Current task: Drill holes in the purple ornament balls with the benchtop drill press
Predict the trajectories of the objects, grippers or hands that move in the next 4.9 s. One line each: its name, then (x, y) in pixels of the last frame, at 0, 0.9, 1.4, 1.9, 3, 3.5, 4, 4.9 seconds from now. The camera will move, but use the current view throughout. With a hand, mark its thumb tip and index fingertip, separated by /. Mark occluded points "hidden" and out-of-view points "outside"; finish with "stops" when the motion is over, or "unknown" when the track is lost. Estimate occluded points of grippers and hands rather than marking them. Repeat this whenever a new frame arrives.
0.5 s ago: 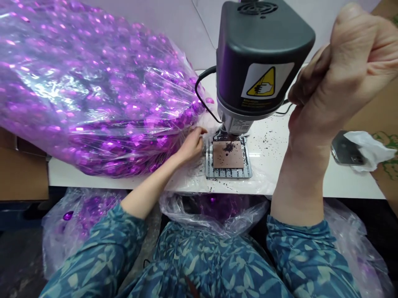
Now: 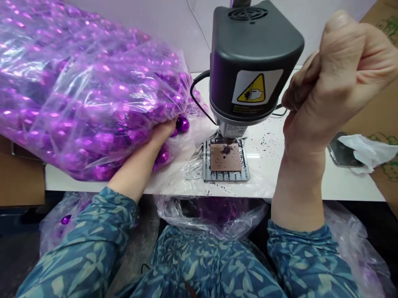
drill press feed lever: (280, 106) (280, 108) (281, 109) (279, 114) (278, 116) (273, 126) (270, 130) (276, 114)
purple ornament ball: hidden (197, 129) (199, 132) (212, 153) (225, 154) (225, 155) (226, 155) (208, 209)
right hand: outside/(315, 81) (342, 5)/(309, 87) (351, 10)/(310, 90) (348, 35)/(309, 99) (347, 44)/(309, 106) (319, 117)/(298, 150) (293, 146)/(291, 161) (354, 42)/(298, 108)

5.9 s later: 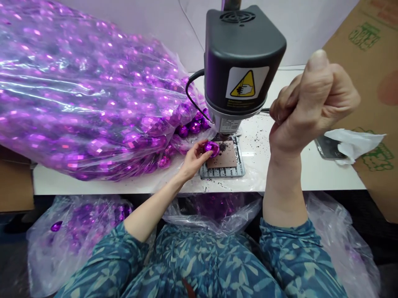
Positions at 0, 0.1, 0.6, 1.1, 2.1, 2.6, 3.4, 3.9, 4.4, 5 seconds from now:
drill press feed lever: (267, 110) (267, 111) (267, 111) (263, 118) (267, 109) (267, 109) (267, 109) (269, 110) (267, 110) (263, 117)
purple ornament ball: (211, 149) (213, 149) (221, 151) (221, 151) (217, 164) hidden hidden hidden hidden hidden
purple ornament ball: hidden hidden hidden hidden hidden (198, 125) (213, 149) (217, 152) (222, 151) (221, 151)
left hand: (212, 151)/(209, 141) (215, 152)/(211, 142) (226, 158)/(221, 144) (226, 158)/(221, 144) (224, 172)/(218, 159) (197, 134)/(201, 126) (215, 154)/(214, 142) (220, 159)/(218, 144) (226, 159)/(222, 145) (226, 159)/(222, 146)
right hand: (323, 58)/(290, 106) (321, 57)/(290, 106) (322, 61)/(290, 111) (303, 109)/(288, 141) (313, 47)/(292, 101) (322, 48)/(284, 103) (322, 56)/(289, 107) (326, 57)/(290, 106) (319, 59)/(287, 107) (305, 108)/(288, 141)

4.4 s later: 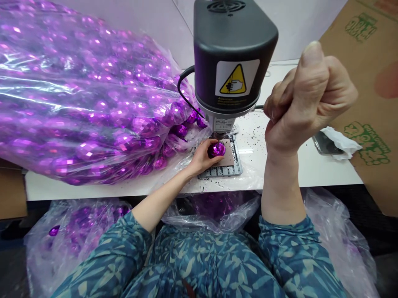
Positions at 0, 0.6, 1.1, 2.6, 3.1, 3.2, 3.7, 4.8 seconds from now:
drill press feed lever: (261, 107) (257, 114) (257, 120) (261, 105) (262, 105) (262, 106) (260, 109) (258, 119)
purple ornament ball: hidden hidden hidden (203, 152) (211, 147) (213, 147) (218, 150) (219, 149)
left hand: (223, 157)/(219, 144) (223, 157)/(218, 144) (223, 158)/(218, 144) (205, 152)/(204, 142) (215, 153)/(209, 141) (217, 154)/(211, 141) (221, 159)/(216, 143) (222, 158)/(215, 143)
right hand: (314, 49)/(281, 103) (300, 104)/(284, 138) (283, 125)/(277, 146) (320, 31)/(284, 93) (321, 38)/(289, 97) (323, 37)/(290, 98) (315, 56)/(284, 114) (274, 136)/(271, 152)

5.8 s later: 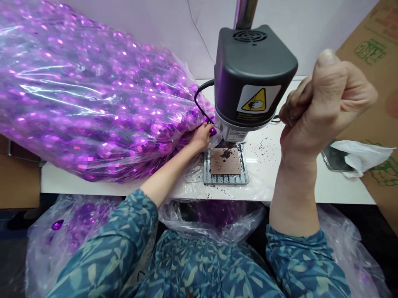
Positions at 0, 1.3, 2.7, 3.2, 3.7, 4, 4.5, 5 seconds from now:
drill press feed lever: (277, 117) (277, 121) (268, 135) (276, 120) (276, 121) (276, 121) (278, 123) (278, 124)
purple ornament ball: (211, 130) (222, 159) (225, 158) (218, 195) hidden hidden hidden hidden
purple ornament ball: hidden (204, 137) (204, 137) (204, 137) (203, 133) (214, 151) (219, 153) (226, 158)
left hand: (207, 135)/(214, 131) (224, 165)/(225, 152) (230, 166)/(224, 152) (226, 198)/(222, 185) (203, 139)/(208, 132) (207, 154)/(215, 145) (217, 150)/(215, 146) (224, 159)/(223, 149)
right hand: (330, 49)/(296, 102) (334, 67)/(302, 112) (288, 152)/(281, 164) (340, 59)/(296, 108) (335, 64)/(293, 111) (337, 65)/(300, 112) (336, 72)/(300, 115) (336, 77)/(300, 116)

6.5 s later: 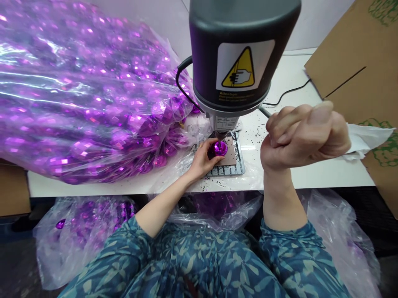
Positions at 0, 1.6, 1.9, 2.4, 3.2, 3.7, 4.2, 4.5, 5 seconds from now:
drill press feed lever: (266, 113) (273, 91) (273, 91) (275, 93) (272, 96) (266, 111) (263, 116) (261, 119) (269, 97)
purple ornament ball: hidden (196, 117) (193, 134) (214, 146) (220, 148) (219, 148) (220, 147) (219, 148) (211, 199)
left hand: (223, 157)/(217, 141) (200, 123)/(199, 114) (194, 141)/(189, 121) (218, 152)/(216, 138) (225, 156)/(219, 141) (225, 157)/(218, 141) (224, 156)/(217, 141) (225, 156)/(218, 141) (220, 206)/(219, 185)
right hand: (319, 107)/(290, 139) outside/(312, 52) outside/(314, 51) unknown

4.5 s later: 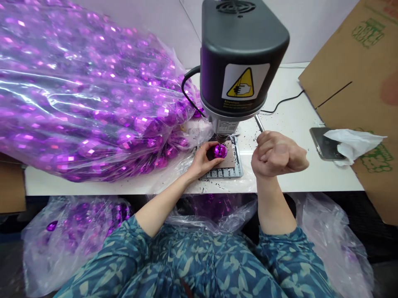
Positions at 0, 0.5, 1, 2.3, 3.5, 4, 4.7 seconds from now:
drill press feed lever: (259, 124) (267, 105) (267, 105) (269, 109) (266, 114) (262, 120) (264, 119)
purple ornament ball: (220, 151) (210, 199) hidden hidden hidden hidden hidden
purple ornament ball: hidden hidden hidden (208, 145) (219, 151) stops
left hand: (225, 159)/(218, 144) (219, 206)/(218, 186) (186, 137)/(191, 134) (208, 145)/(203, 140) (225, 158)/(217, 144) stops
right hand: (277, 141)/(276, 155) (334, 22)/(294, 90) (342, 27)/(286, 96) (337, 38)/(297, 99) (324, 80)/(284, 130) (298, 128)/(283, 145) (300, 119)/(283, 146)

